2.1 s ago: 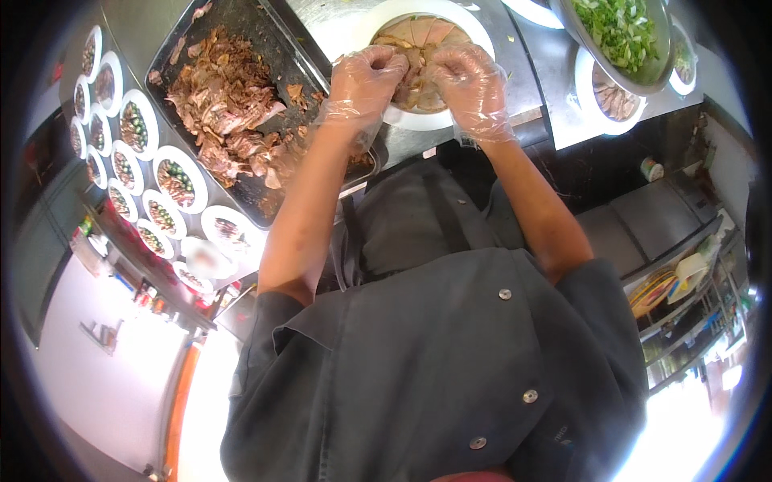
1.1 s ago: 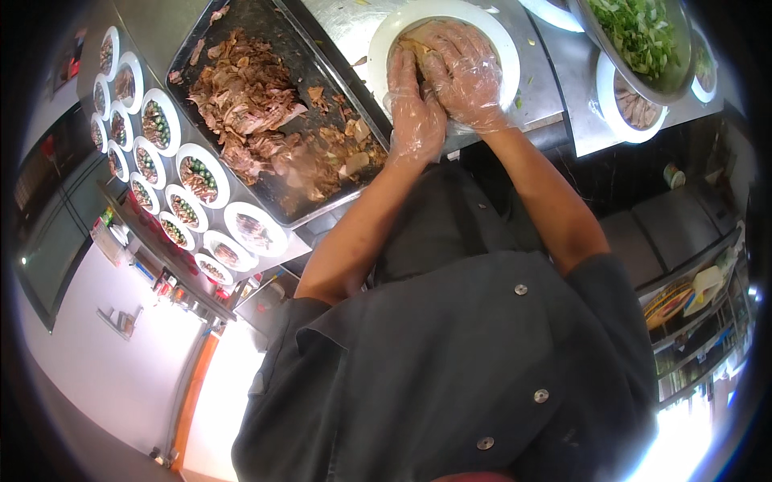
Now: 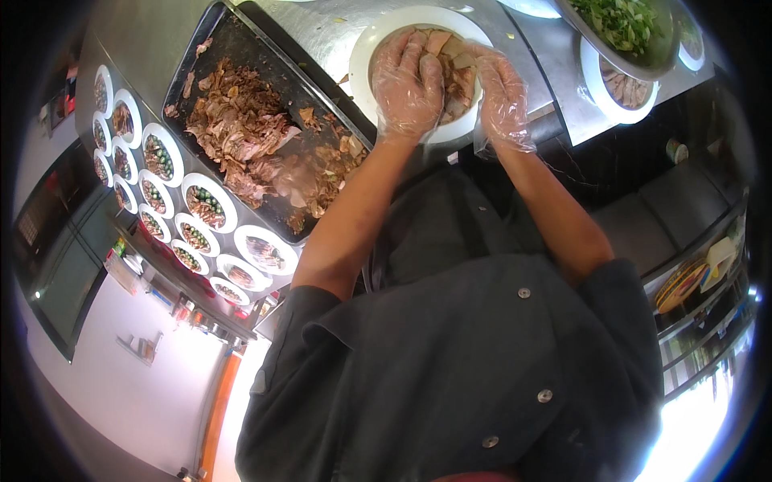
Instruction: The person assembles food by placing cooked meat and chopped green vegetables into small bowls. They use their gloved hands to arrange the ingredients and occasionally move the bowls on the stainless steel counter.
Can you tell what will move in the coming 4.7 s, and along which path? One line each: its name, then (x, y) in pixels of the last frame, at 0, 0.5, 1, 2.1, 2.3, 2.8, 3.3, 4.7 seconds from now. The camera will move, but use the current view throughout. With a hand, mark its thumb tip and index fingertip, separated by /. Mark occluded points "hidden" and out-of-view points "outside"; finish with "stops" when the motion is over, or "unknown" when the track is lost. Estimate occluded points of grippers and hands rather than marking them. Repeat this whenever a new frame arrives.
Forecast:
thin slices of cooked meat: hidden hidden hidden hidden hidden (299, 211) (271, 215) (425, 81)
left hand: (436, 58)/(420, 35) (459, 88)/(446, 45) (415, 114)/(384, 77) (311, 167)/(306, 158) (299, 163)/(291, 155) (284, 201)/(285, 194) (281, 209)/(269, 206) (420, 84)/(409, 81)
right hand: (478, 61)/(468, 47) (471, 89)/(469, 75) (431, 79)/(430, 51) (472, 83)/(461, 67) (419, 126)/(405, 116) (370, 176)/(368, 169) (311, 171)/(308, 162) (455, 74)/(452, 64)

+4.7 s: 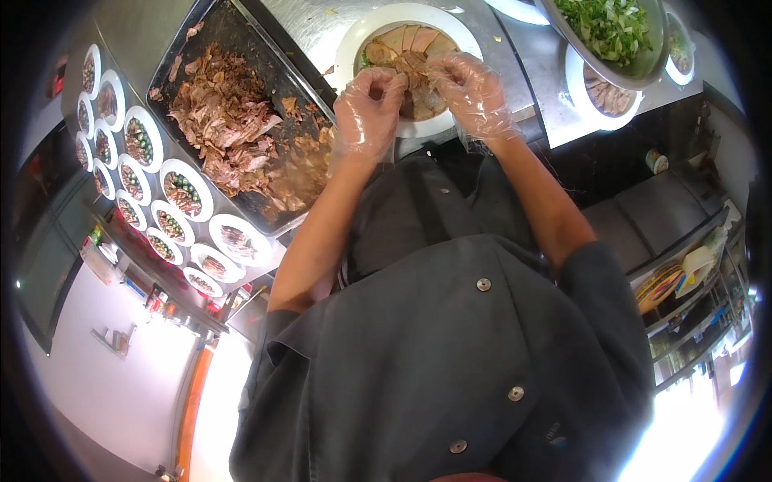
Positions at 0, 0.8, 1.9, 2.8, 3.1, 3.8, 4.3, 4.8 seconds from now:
left hand: (403, 80)/(393, 77) (344, 114)/(340, 101) (366, 70)/(364, 62) (386, 107)/(384, 91) (367, 89)/(374, 72) (376, 40)/(382, 27) (366, 71)/(369, 59) (430, 109)/(437, 95)
right hand: (438, 73)/(436, 62) (415, 70)/(422, 42) (384, 52)/(371, 50) (413, 37)/(419, 29) (423, 33)/(422, 29) (465, 54)/(452, 47) (460, 70)/(456, 55) (458, 58)/(451, 45)

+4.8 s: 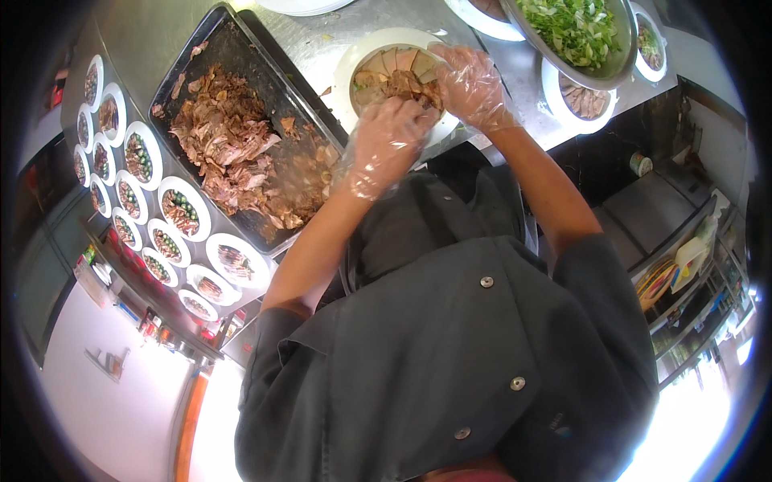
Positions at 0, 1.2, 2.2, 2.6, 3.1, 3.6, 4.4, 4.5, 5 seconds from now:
left hand: (420, 124)/(426, 111) (430, 89)/(423, 82) (413, 66)/(412, 59) (413, 70)/(412, 61) (414, 72)/(416, 64) (368, 89)/(359, 81) (373, 113)/(371, 76) (373, 112)/(369, 75) (378, 120)/(367, 73)
right hand: (444, 77)/(437, 64) (442, 78)/(437, 60) (413, 78)/(409, 78) (416, 80)/(411, 79) (434, 108)/(437, 109) (438, 107)/(440, 94) (419, 111)/(401, 64) (417, 113)/(398, 64) (418, 119)/(377, 73)

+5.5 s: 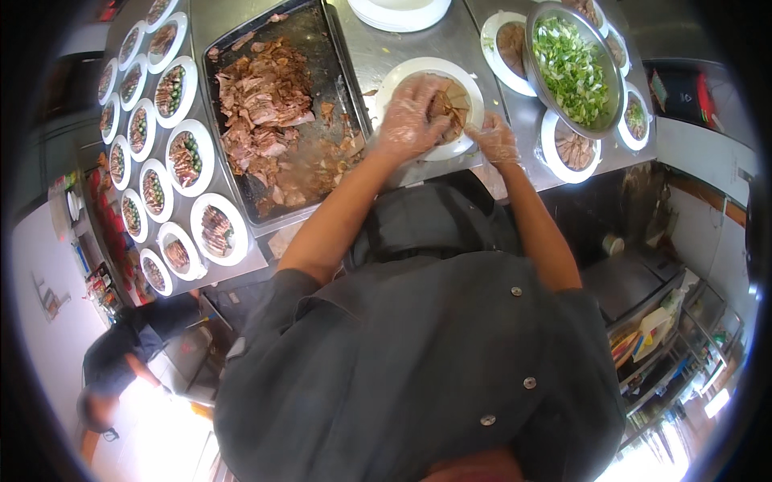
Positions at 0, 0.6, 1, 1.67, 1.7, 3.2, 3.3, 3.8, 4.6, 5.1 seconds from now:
white bowl of sliced meat: (428, 108) (432, 89) outside outside outside hidden hidden hidden hidden hidden
handful of chopped green vegetables: hidden hidden hidden hidden hidden (602, 61) (617, 64) (650, 63) (443, 102) (431, 115)
left hand: (441, 122)/(434, 84) (339, 163)/(325, 140) (326, 201)/(311, 191) (372, 276)/(365, 273) (373, 275)/(365, 272) (351, 260)/(347, 253) (349, 258)/(346, 251) (334, 255)/(332, 244) (384, 184)/(382, 178) (411, 111)/(408, 106)
right hand: (464, 129)/(483, 119) (466, 93)/(471, 90) outside outside outside (611, 64)/(607, 56) (625, 65)/(619, 55) (661, 74)/(647, 41) (438, 112)/(439, 85) (437, 113)/(437, 95)

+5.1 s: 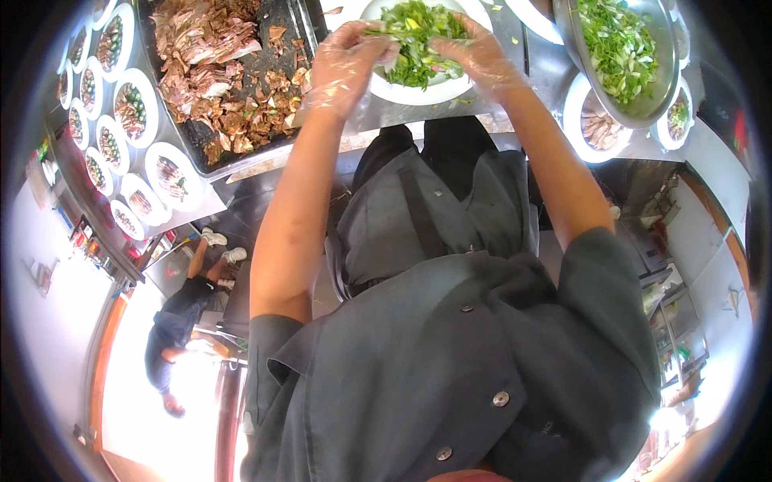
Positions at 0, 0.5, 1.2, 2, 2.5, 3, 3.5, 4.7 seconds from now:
handful of chopped green vegetables: (416, 43) (409, 40) (396, 36) (419, 37) stops
left hand: (385, 38)/(383, 30) (375, 61)/(369, 50) (409, 72)/(373, 16) (357, 63)/(323, 16) (435, 62)/(425, 1) (409, 76)/(387, 13) (447, 52)/(436, 1) (227, 140)/(209, 129)
right hand: (424, 43)/(430, 16) (459, 40)/(443, 23) (395, 33)/(392, 10) (593, 16)/(595, 3) (622, 43)/(622, 35) (558, 24)/(556, 10) (532, 25)/(535, 8) (408, 51)/(389, 24)

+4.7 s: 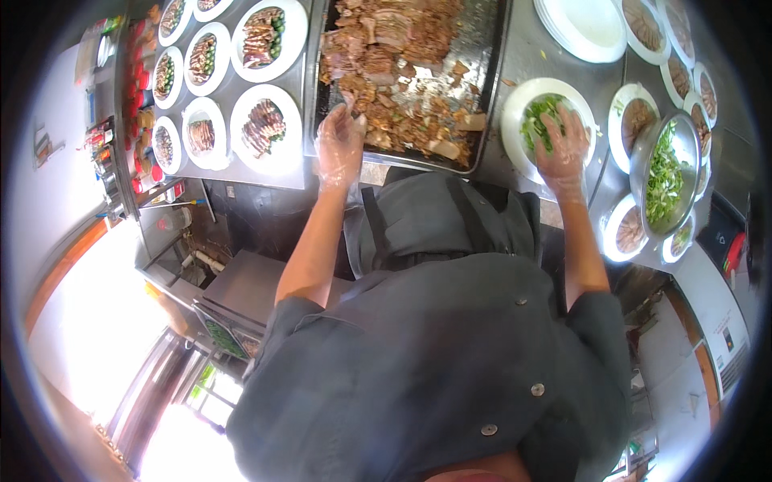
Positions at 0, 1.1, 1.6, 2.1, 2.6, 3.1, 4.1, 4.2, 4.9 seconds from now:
small bunch of brown meat scraps: hidden (363, 106) (356, 93) (410, 106) (431, 123) (507, 183) (532, 180) (537, 181) (549, 186)
left hand: (358, 127)/(345, 107) (344, 102)/(346, 86) (353, 100)/(350, 87) (405, 110)/(409, 99) (425, 132)/(428, 128) (500, 172)/(495, 178) (546, 179)/(549, 162) (547, 180)/(550, 162) (552, 187)/(557, 178)
right hand: (540, 140)/(541, 116) (442, 122)/(444, 120) (402, 106)/(401, 103) (414, 115)/(417, 111) (439, 130)/(440, 131) (506, 194)/(503, 187) (543, 196)/(552, 182) (541, 193)/(551, 179) (560, 193)/(567, 191)

